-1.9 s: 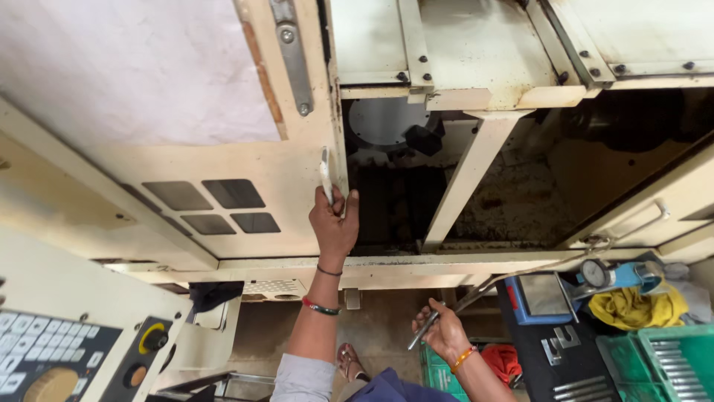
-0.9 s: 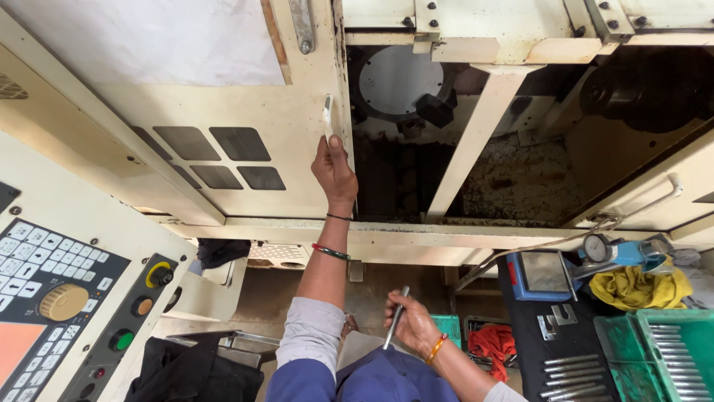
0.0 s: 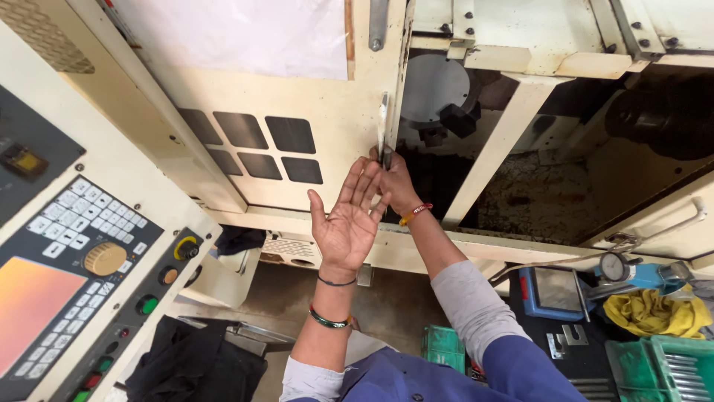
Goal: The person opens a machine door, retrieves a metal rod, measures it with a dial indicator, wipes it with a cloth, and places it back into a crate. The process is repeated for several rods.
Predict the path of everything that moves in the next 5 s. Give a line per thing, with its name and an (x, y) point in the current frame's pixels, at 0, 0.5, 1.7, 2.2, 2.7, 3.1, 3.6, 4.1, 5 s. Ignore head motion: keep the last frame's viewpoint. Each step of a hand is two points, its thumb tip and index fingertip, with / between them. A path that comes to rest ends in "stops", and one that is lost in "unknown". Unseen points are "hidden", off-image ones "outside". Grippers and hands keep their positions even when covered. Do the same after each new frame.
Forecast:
left hand: (308, 190)/(362, 161) (353, 219)/(360, 160) (384, 238)/(373, 174) (376, 226)/(374, 178) (382, 244)/(373, 178) (384, 232)/(370, 177) (380, 240)/(375, 177) (392, 220)/(379, 180) (365, 210)/(389, 199)
right hand: (364, 157)/(370, 160) (360, 167)/(372, 163) (363, 161)/(370, 158) (357, 167)/(368, 159) stops

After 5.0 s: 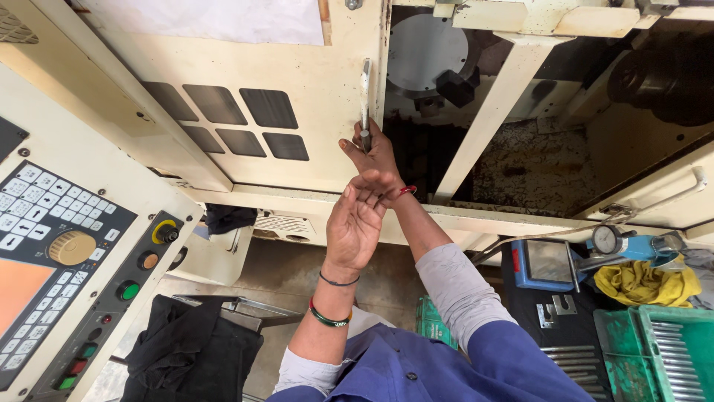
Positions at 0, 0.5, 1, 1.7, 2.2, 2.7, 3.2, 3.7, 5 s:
cream sliding machine door with windows: (245, 67) (244, 66) (248, 62) (253, 65) (253, 64) (240, 62) (172, 53) (110, 53) (68, 47)
steel rod: (366, 141) (363, 135) hidden hidden hidden hidden (320, 145) (318, 105) (328, 55)
steel rod: hidden hidden hidden hidden hidden hidden (320, 53) (320, 53) (311, 81)
left hand: (347, 189)/(373, 177) (374, 134)/(350, 99) (364, 81)/(376, 99) (364, 84)/(372, 105) (365, 85)/(374, 106) (360, 95)/(367, 120) (280, 112)/(298, 129) (212, 119)/(232, 121) (182, 119)/(199, 136)
right hand: (340, 143)/(355, 137) (347, 146)/(355, 126) (345, 156)/(350, 145) (340, 162)/(350, 145) (343, 160)/(351, 142) (336, 155)/(361, 113) (317, 151)/(315, 142) (340, 70)/(338, 87) (322, 46)/(347, 47)

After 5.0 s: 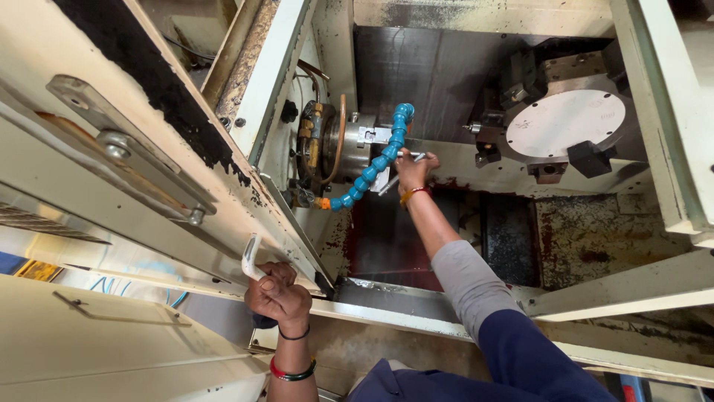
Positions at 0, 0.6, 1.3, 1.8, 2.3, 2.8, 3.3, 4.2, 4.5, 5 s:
cream sliding machine door with windows: (139, 207) (135, 204) (141, 195) (234, 168) (301, 214) (332, 197) (350, 204) (458, 221) (474, 220) (469, 223)
steel rod: (390, 184) (387, 194) (401, 206) (352, 340) outside outside (502, 400) outside outside outside
left hand: (266, 284)/(278, 286) (263, 285)/(277, 283) (264, 279)/(281, 272) (263, 252)/(277, 243) (343, 257)/(337, 251) (442, 270)/(424, 257) (538, 300)/(526, 289) (694, 340)/(664, 330) (701, 341)/(665, 333) (698, 351)/(664, 316)
right hand: (402, 142)/(428, 142) (397, 157)/(415, 145) (399, 165)/(414, 145) (342, 336)/(330, 327) outside outside (483, 374)/(478, 360) outside outside outside

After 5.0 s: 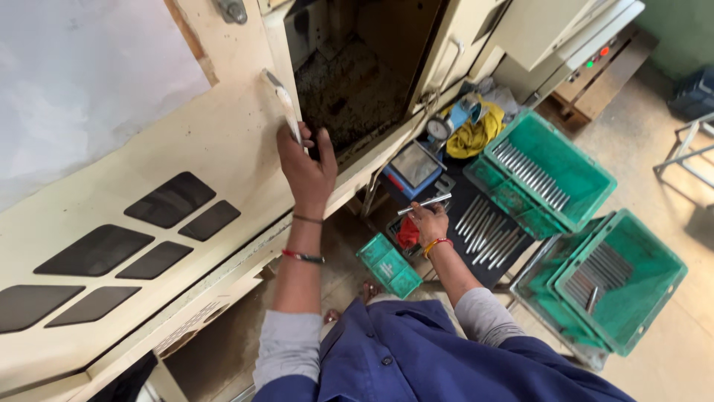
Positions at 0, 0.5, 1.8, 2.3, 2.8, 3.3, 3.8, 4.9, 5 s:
cream sliding machine door with windows: (117, 173) (156, 183) stops
steel rod: (424, 204) (431, 171) (420, 163) stops
left hand: (325, 130)/(299, 124) (392, 197)/(390, 191) (418, 167)/(417, 158) (419, 164)/(421, 156) (419, 163)/(421, 155) (421, 158)/(422, 152) stops
right hand: (416, 200)/(427, 195) (415, 171)/(423, 169) (415, 165)/(414, 163) (415, 166)/(417, 159) (415, 163)/(417, 158) (417, 159)/(419, 154) stops

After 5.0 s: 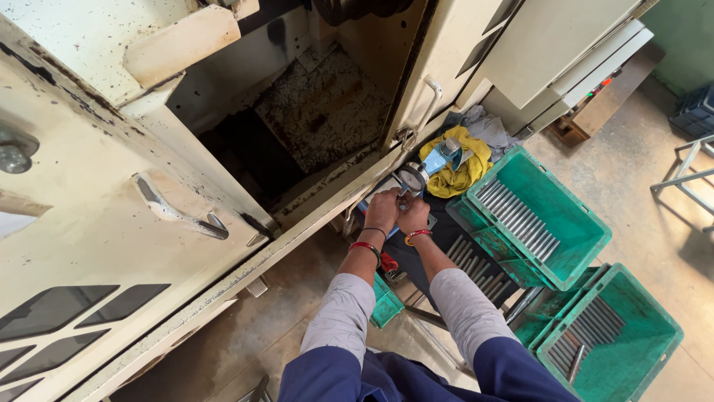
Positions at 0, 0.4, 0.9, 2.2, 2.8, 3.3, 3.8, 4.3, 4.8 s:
steel rod: (403, 202) (402, 205) (402, 204) (402, 201) (403, 203) (399, 203) (396, 220) (375, 268) (359, 280)
left hand: (399, 196)/(401, 186) (398, 202)/(401, 193) (397, 199)/(400, 191) (400, 197)/(401, 190) (400, 197)/(400, 190) (400, 202)/(396, 186) (400, 223)/(397, 220) (382, 268)/(380, 268) (364, 278)/(364, 275)
right hand: (395, 197)/(398, 188) (394, 201)/(397, 193) (396, 201)/(396, 192) (396, 198)/(398, 189) (395, 196)/(398, 188) (394, 200)/(398, 193) (395, 229)/(396, 228) (415, 220)/(433, 207) (408, 229)/(436, 218)

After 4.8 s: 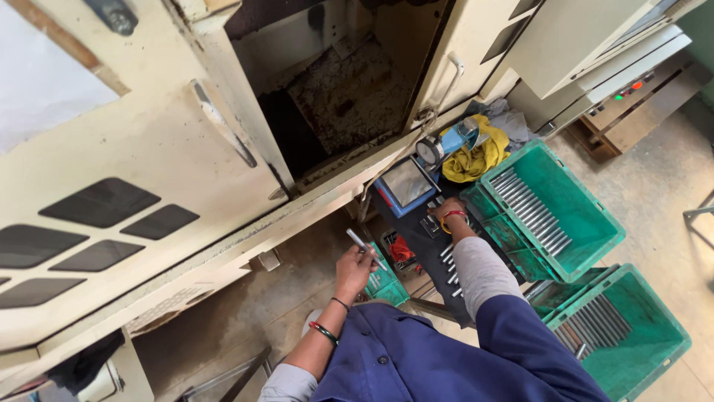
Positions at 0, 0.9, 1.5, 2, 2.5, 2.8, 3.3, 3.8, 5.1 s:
steel rod: (367, 250) (375, 253) (348, 258) (302, 259) (236, 283) (246, 291) (267, 289) (271, 294) (304, 317)
U-shaped metal snap gauge: (436, 204) (431, 223) (416, 238) (343, 246) (271, 266) (283, 264) (286, 280) (286, 279) hidden
notched metal snap gauge: (431, 227) (428, 227) (412, 250) (339, 264) (325, 278) (308, 289) (308, 297) (308, 300) hidden
left hand: (372, 248)/(372, 247) (381, 252)/(382, 252) (352, 253)/(355, 257) (328, 256)/(312, 258) (271, 268)/(255, 281) (263, 283)/(257, 291) (262, 304)/(252, 291) (259, 308)/(256, 296) (318, 338)/(301, 327)
right hand: (420, 210)/(448, 203) (416, 237)/(440, 215) (403, 243)/(412, 236) (342, 252)/(332, 240) (313, 243)/(313, 252) (294, 246)/(290, 262) (291, 254)/(289, 274) (295, 256)/(291, 277) (287, 288)/(300, 309)

